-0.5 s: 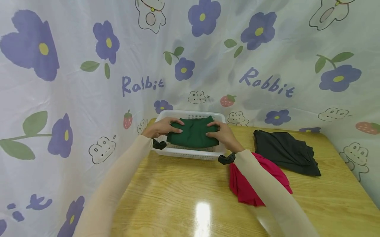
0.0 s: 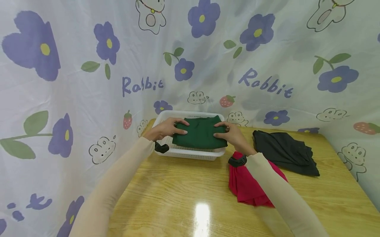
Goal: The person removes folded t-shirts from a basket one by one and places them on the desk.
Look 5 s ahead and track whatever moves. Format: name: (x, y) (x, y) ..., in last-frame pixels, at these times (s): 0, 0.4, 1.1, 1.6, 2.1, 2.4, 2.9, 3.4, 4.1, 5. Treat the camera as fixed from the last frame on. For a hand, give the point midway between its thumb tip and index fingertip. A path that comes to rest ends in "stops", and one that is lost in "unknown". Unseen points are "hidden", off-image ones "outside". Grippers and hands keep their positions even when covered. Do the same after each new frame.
folded dark green t-shirt: (200, 133) (208, 133) (222, 136) (236, 140) (251, 146) (263, 151) (278, 159) (296, 167) (312, 177) (315, 186)
left hand: (181, 129) (188, 130) (201, 133) (214, 136) (229, 143) (239, 147) (256, 156) (274, 165) (290, 176) (292, 184)
right hand: (209, 131) (217, 132) (233, 134) (248, 139) (264, 145) (274, 150) (290, 158) (307, 165) (323, 173) unknown

